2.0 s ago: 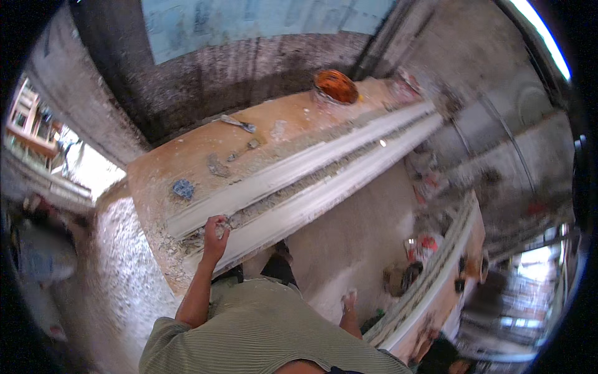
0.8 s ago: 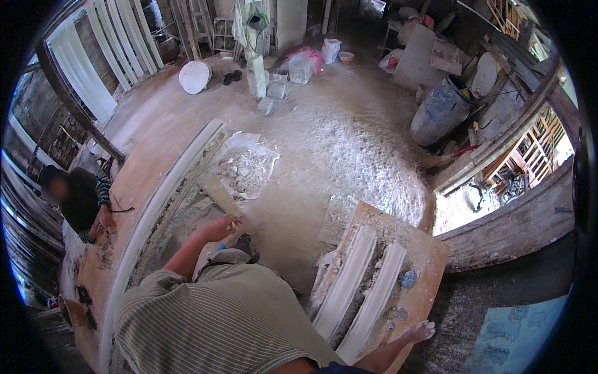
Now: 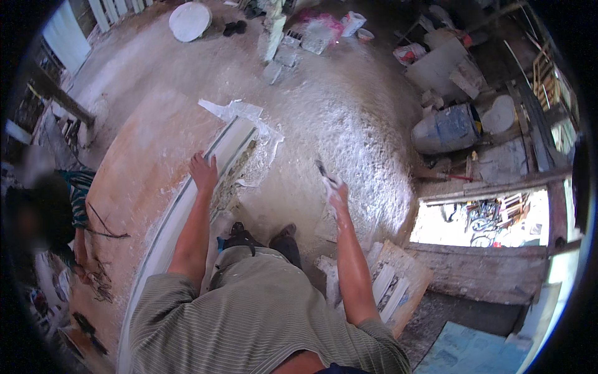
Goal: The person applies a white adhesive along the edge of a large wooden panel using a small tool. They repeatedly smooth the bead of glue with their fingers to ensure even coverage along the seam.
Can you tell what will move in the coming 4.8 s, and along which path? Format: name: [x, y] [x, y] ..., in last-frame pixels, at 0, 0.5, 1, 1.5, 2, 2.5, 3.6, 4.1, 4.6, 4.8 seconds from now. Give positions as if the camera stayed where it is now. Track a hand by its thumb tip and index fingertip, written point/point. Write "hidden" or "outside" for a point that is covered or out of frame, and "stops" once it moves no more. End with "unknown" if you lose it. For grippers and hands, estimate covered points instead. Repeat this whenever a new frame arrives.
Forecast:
metal putty knife: [326, 176] [266, 125] [268, 119] [271, 113] [262, 127] [265, 129] [274, 110] [265, 116] [260, 118] [264, 99]
left hand: [211, 160]/[200, 153] [208, 164]/[200, 159] [206, 169]/[200, 163] [206, 168]/[199, 162] [205, 166]/[199, 161] [205, 166]/[198, 161] [204, 172]/[197, 167] [206, 165]/[198, 160] [205, 167]/[197, 161] [205, 171]/[198, 166]
right hand: [321, 179]/[322, 176] [268, 134]/[270, 132] [272, 134]/[272, 133] [269, 131]/[269, 129] [262, 138]/[263, 138] [259, 142]/[258, 139] [270, 124]/[271, 121] [261, 126]/[263, 124] [260, 128]/[260, 129] [266, 111]/[267, 110]

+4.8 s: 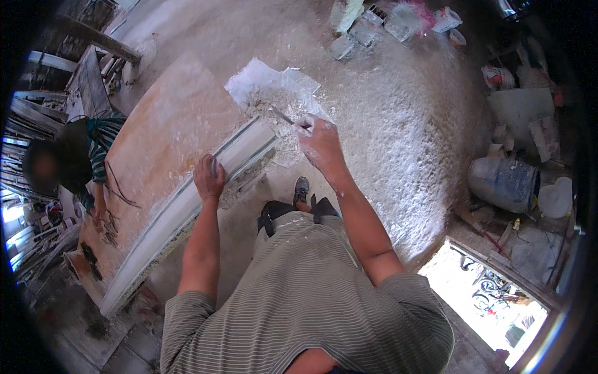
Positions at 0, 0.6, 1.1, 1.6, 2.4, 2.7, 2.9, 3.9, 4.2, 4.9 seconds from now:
metal putty knife: [289, 121] [285, 133] [287, 125] [280, 122] [294, 113] [277, 124] [297, 122] [292, 135] [290, 122] [288, 128]
right hand: [295, 128]/[300, 125] [285, 138]/[290, 135] [291, 129]/[295, 127] [287, 125]/[292, 122] [301, 118]/[306, 115] [284, 127]/[288, 125] [305, 129]/[308, 128] [291, 137]/[294, 135] [294, 126]/[295, 127] [289, 131]/[294, 129]

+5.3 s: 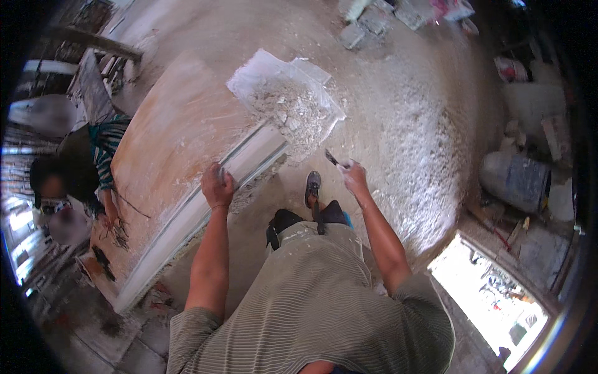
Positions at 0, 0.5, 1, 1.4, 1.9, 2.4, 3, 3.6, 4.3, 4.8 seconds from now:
metal putty knife: [336, 163] [301, 134] [248, 170] [205, 181] [223, 168] [222, 168] [218, 172] [230, 159] [231, 160] [257, 137]
left hand: [226, 173]/[218, 165] [230, 166]/[220, 159] [226, 190]/[228, 177] [207, 193]/[205, 178] [215, 177]/[221, 169] [212, 179]/[219, 172] [211, 179]/[216, 172] [221, 168]/[227, 160] [224, 172]/[230, 164] [250, 145]/[255, 137]
right hand: [338, 166]/[342, 165] [309, 148]/[310, 138] [249, 187]/[255, 166] [284, 190]/[293, 177] [330, 215]/[339, 212] [314, 222]/[323, 219] [311, 223]/[320, 219] [309, 261]/[310, 259] [333, 258]/[335, 257] [339, 268]/[340, 263]

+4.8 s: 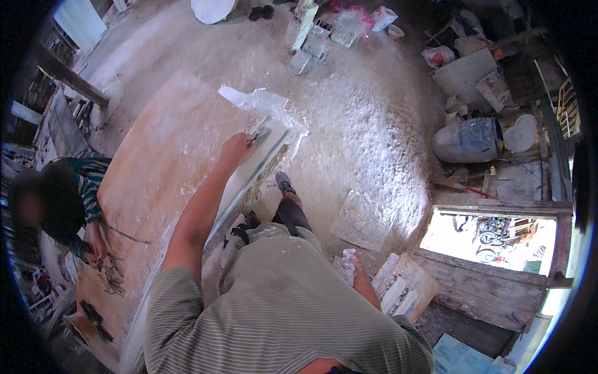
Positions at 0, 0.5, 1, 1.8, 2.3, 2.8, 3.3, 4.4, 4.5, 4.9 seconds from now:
metal putty knife: [256, 137] [259, 128] [258, 130] [254, 143] [222, 172] [160, 255] [147, 283] [123, 339] [122, 343] [119, 351]
left hand: [251, 144]/[253, 138] [259, 133]/[258, 127] [259, 136]/[254, 135] [229, 196]/[219, 190] [258, 287]/[254, 286] [295, 287]/[295, 285] [274, 305]/[274, 301] [219, 352]/[220, 347] [218, 359]/[220, 354] [207, 369]/[208, 365]
right hand: [345, 256]/[344, 251] [345, 230]/[345, 230] [348, 243]/[346, 241] [270, 142]/[259, 137] [234, 162]/[224, 166] [168, 250]/[161, 252] [153, 278]/[145, 276] [126, 338]/[122, 335] [123, 342]/[120, 339] [122, 349]/[118, 347]

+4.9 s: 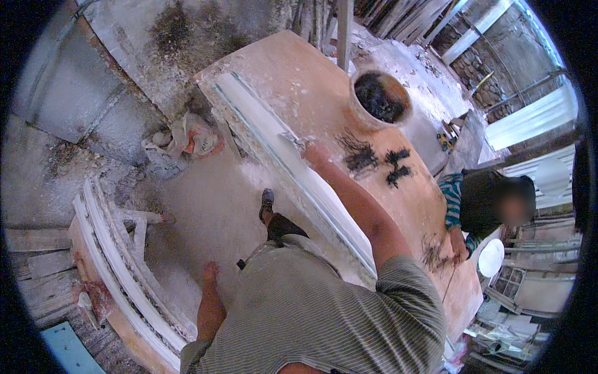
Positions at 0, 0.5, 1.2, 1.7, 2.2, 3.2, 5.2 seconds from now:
metal putty knife: [296, 141] [248, 99] [231, 82] [257, 104] [222, 65] [254, 99] [282, 128]
left hand: [213, 258]/[216, 258] [188, 208]/[189, 207] [177, 139]/[181, 141] [180, 112]/[183, 113] [216, 69]/[223, 67] [245, 95]/[252, 97] [273, 123]/[282, 126]
right hand: [302, 155]/[304, 144] [250, 109]/[253, 110] [234, 91]/[237, 90] [255, 104]/[259, 111] [222, 90]/[238, 80] [195, 249]/[190, 250] [193, 242]/[193, 251]

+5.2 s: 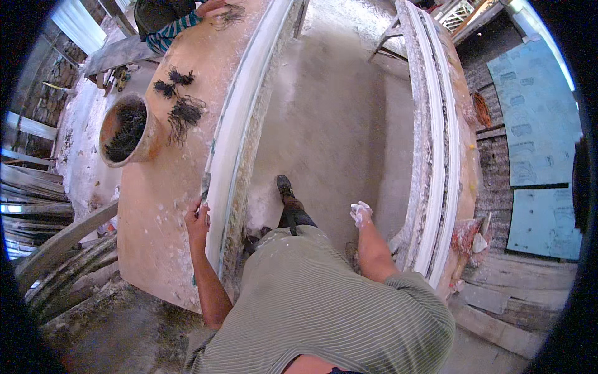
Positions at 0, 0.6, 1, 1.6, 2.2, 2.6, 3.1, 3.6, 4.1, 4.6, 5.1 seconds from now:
metal putty knife: [204, 194] [193, 255] [195, 272] [196, 258] [195, 279] [199, 233] [203, 202] [210, 156] [231, 95] [250, 36] [265, 14]
left hand: [205, 204]/[202, 196] [198, 265]/[192, 257] [199, 284]/[193, 275] [200, 268]/[195, 263] [199, 284]/[192, 277] [204, 246]/[197, 234] [202, 211]/[200, 203] [211, 162]/[211, 158] [229, 98]/[226, 98] [252, 36]/[249, 36] [264, 15]/[262, 16]
right hand: [353, 202]/[360, 198] [358, 240]/[358, 242] [346, 199]/[347, 195] [358, 225]/[358, 224] [347, 216]/[347, 212] [349, 222]/[350, 220] [362, 238]/[361, 239] [355, 200]/[357, 197] [371, 220]/[370, 219] [357, 202]/[356, 203] [378, 140]/[378, 143]

